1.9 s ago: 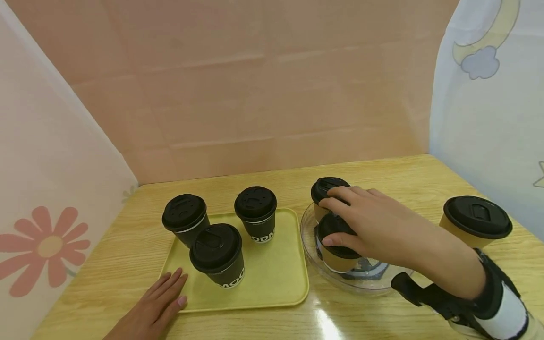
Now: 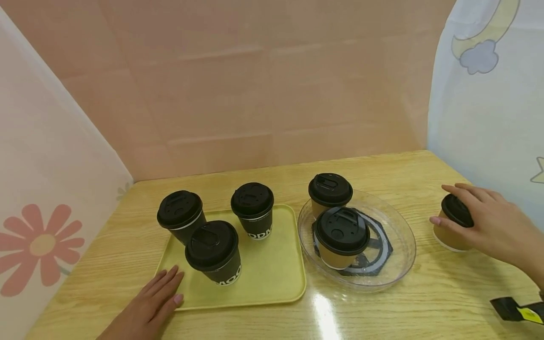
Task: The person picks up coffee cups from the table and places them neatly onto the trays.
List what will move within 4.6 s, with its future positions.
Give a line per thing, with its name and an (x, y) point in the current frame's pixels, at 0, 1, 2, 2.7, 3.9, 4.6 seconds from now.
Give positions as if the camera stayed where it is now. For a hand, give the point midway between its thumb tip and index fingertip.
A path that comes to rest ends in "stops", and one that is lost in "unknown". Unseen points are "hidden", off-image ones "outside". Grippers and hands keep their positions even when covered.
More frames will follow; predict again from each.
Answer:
left hand: (184, 288) (181, 264) (330, 291) (349, 295) (332, 282) (321, 274)

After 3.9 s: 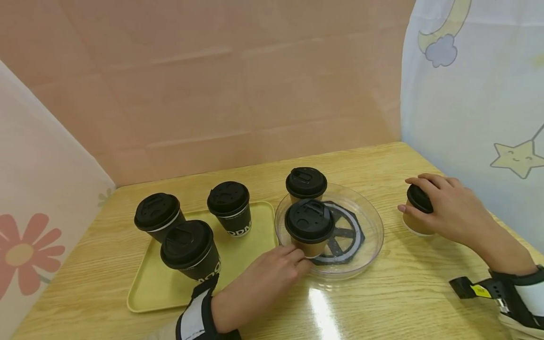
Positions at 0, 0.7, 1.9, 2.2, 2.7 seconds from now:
brown coffee cup with black lid: (306, 189) (310, 187) (316, 185) (319, 185) (322, 186)
brown coffee cup with black lid: (310, 229) (306, 226) (302, 220) (301, 218) (300, 216)
left hand: (305, 272) (295, 265) (291, 259) (286, 254) (284, 249)

